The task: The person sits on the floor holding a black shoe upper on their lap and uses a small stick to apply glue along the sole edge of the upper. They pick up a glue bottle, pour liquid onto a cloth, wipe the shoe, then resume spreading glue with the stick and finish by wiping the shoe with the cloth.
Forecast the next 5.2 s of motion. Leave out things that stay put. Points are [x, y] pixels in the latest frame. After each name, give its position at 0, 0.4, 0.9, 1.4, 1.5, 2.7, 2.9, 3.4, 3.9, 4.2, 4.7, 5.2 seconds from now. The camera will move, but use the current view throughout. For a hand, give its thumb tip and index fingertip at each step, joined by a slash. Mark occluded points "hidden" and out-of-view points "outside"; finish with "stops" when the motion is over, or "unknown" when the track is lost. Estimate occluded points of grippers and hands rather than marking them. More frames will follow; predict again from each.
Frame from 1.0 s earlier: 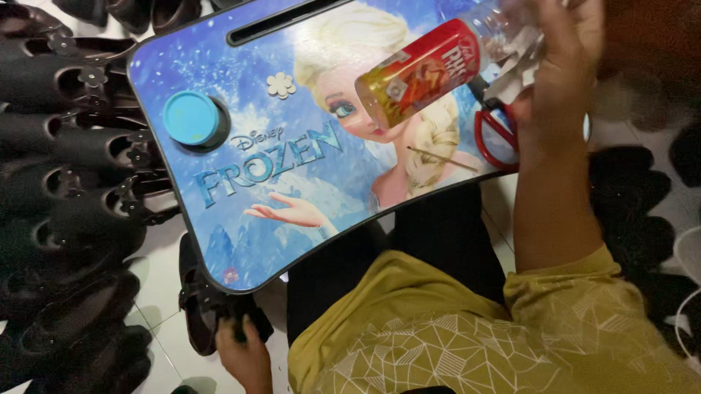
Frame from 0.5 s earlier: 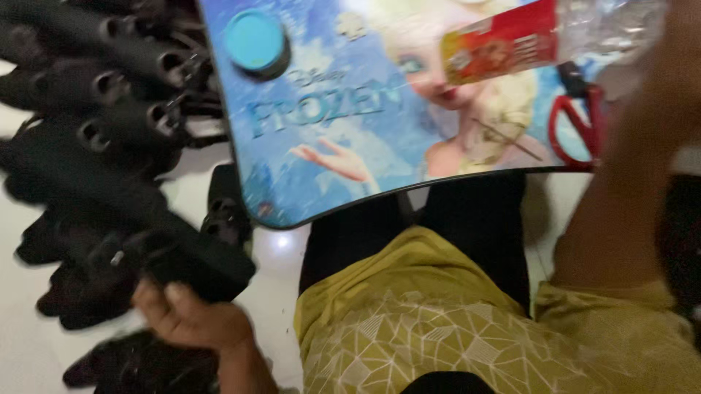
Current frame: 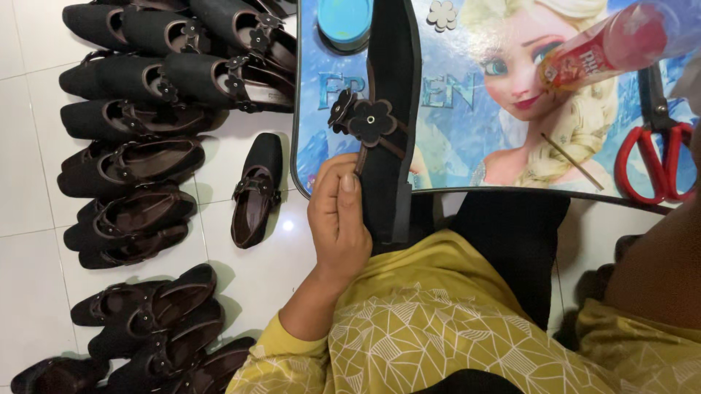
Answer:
black shoe with flower strap: [386, 115] [398, 120] [405, 112] [408, 112] [408, 113] [405, 117] [404, 108] [434, 135] [437, 138] [434, 128] [435, 138] [436, 138]
small white cloth: [546, 175] [474, 206] [435, 187] [426, 209] [428, 197] [426, 196] [467, 162] [465, 153] [486, 161] [433, 163] [477, 169] [428, 190]
left hand: [348, 174]/[366, 168] [385, 158]/[387, 166] [397, 150]/[401, 155] [396, 149]/[400, 159] [396, 149]/[400, 156] [389, 155]/[394, 160] [418, 179]/[401, 172] [454, 189]/[427, 176] [419, 142]/[412, 161] [413, 134]/[408, 154] [428, 149]/[417, 166] [428, 143]/[415, 164]
right hand: [673, 61]/[696, 45] [486, 197]/[488, 178] [444, 199]/[445, 188] [434, 216]/[432, 204] [439, 205]/[439, 193] [431, 202]/[430, 192] [468, 150]/[467, 140] [470, 159]/[472, 147] [490, 169]/[494, 160] [440, 171]/[442, 159] [479, 175]/[482, 167] [431, 196]/[435, 188]

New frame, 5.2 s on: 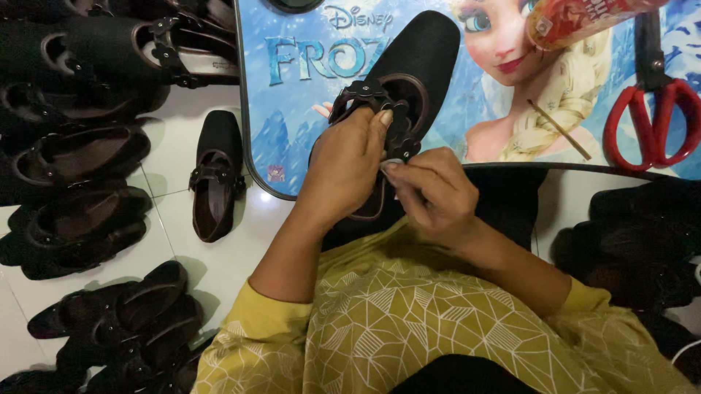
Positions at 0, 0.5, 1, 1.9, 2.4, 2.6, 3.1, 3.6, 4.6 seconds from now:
black shoe with flower strap: [394, 107] [395, 106] [393, 104] [364, 123] [371, 123] [372, 126] [369, 135] [385, 131] [386, 143]
small white cloth: [391, 164] [439, 112] [388, 144] hidden hidden [376, 152] [459, 146] [385, 158] [410, 172]
left hand: [388, 112]/[377, 135] [381, 113]/[377, 139] [377, 95]/[405, 101] [369, 213]/[317, 164] [366, 214]/[325, 167] [370, 214]/[324, 164] [301, 235]/[309, 210] [330, 203]/[376, 188] [373, 206]/[420, 204]
right hand: [395, 170]/[398, 163] [447, 119]/[448, 110] [400, 163]/[392, 154] [359, 155]/[347, 144] [388, 196]/[375, 195] [390, 162]/[379, 169] [461, 137]/[466, 133] [371, 233]/[372, 176] [392, 220]/[379, 193]

